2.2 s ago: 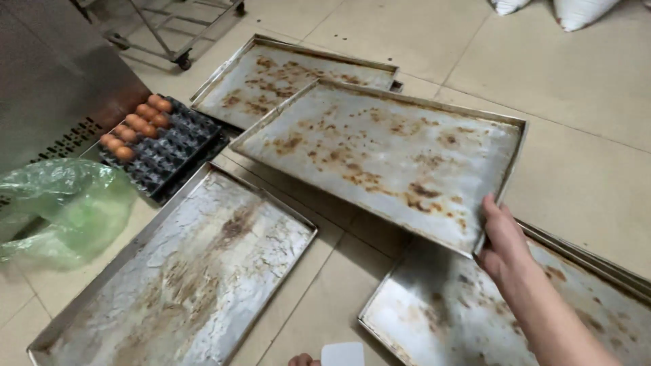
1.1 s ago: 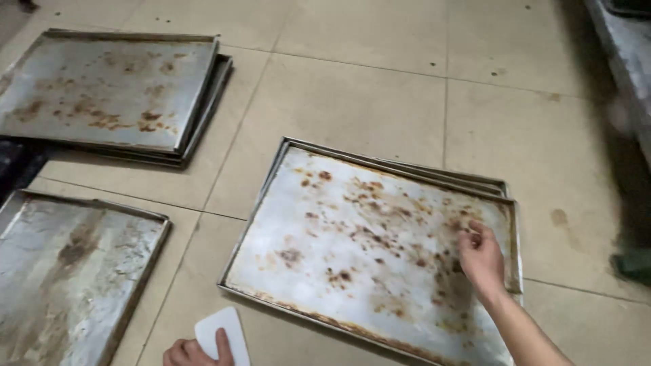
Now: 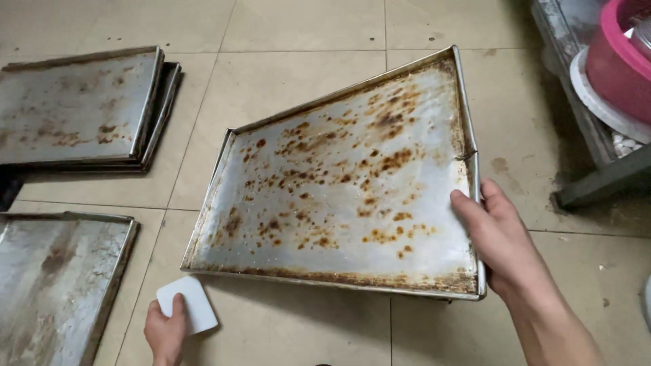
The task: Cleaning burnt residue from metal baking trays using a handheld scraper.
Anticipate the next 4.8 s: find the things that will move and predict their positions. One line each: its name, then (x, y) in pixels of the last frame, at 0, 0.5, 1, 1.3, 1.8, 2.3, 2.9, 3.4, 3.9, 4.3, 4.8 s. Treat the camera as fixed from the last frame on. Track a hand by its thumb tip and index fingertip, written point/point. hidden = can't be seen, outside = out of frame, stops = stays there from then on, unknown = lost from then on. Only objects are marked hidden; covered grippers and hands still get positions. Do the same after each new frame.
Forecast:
white plastic scraper: (188, 306) (200, 226) (341, 241) (344, 226) (366, 221) (227, 190) (267, 161) (418, 193) (254, 140) (423, 164) (436, 246)
brown-speckled metal baking tray: (336, 188) (346, 212) (333, 216) (332, 218) (331, 223) (339, 221) (344, 224) (334, 224) (335, 226) (325, 215) (325, 211)
left hand: (179, 295)/(170, 303) (198, 225)/(184, 218) (340, 250)/(332, 232) (340, 236)/(330, 214) (363, 229)/(359, 219) (234, 181)/(220, 171) (274, 170)/(269, 155) (412, 195)/(410, 180) (256, 147)/(250, 143) (421, 167)/(424, 158) (437, 250)/(452, 242)
right hand: (455, 195)/(451, 185) (467, 249)/(473, 234) (460, 259)/(467, 240) (461, 260)/(469, 241) (461, 264)/(467, 244) (465, 265)/(473, 245) (470, 263)/(477, 245) (466, 262)/(472, 244) (463, 262)/(468, 243) (462, 262)/(466, 244) (459, 262)/(459, 246)

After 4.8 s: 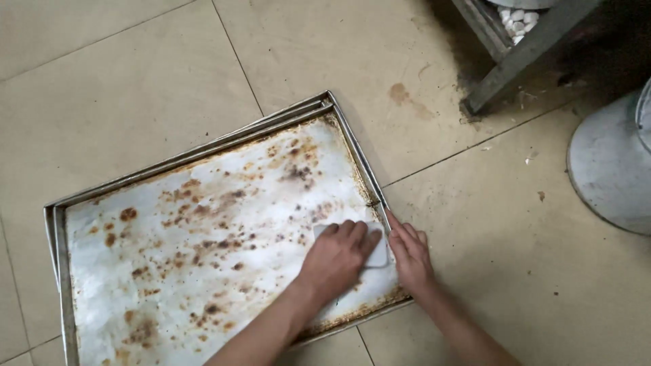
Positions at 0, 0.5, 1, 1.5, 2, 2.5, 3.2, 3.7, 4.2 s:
white plastic scraper: (356, 245) (338, 254) (214, 335) (301, 310) (285, 285) (357, 305) (334, 348) outside hidden
brown-speckled metal baking tray: (224, 249) (227, 263) (212, 278) (207, 283) (204, 286) (206, 285) (189, 354) outside outside
left hand: (358, 250)/(371, 230) (332, 266)/(331, 242) (225, 334)/(195, 310) (295, 316)/(273, 285) (285, 291)/(263, 259) (365, 309)/(347, 294) (333, 351)/(327, 307) outside unknown
right hand: (392, 235)/(387, 213) (387, 252)/(383, 238) (376, 291)/(371, 272) (370, 296)/(365, 302) (373, 295)/(367, 299) (374, 292)/(370, 296) (382, 307)/(373, 318) (480, 266)/(453, 247) (649, 267)/(596, 236)

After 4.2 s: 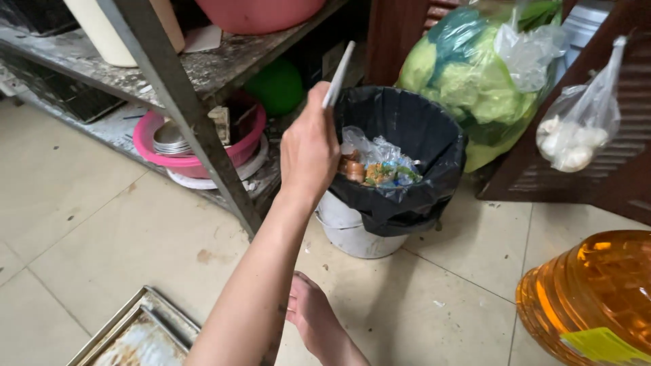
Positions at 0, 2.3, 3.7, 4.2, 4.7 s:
white plastic scraper: (338, 77) outside outside outside outside
left hand: (326, 117)/(326, 99) outside outside unknown
right hand: (290, 274)/(273, 273) outside (107, 341)/(121, 342) outside outside

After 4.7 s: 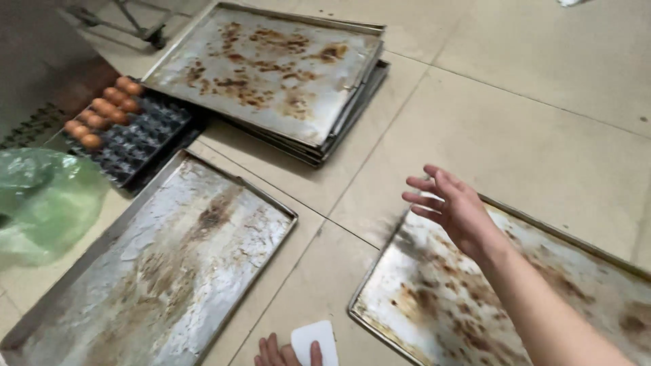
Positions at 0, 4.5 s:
white plastic scraper: (314, 345) (446, 200)
left hand: (315, 343)/(292, 349) (427, 208)/(427, 208)
right hand: (439, 170)/(424, 164) outside

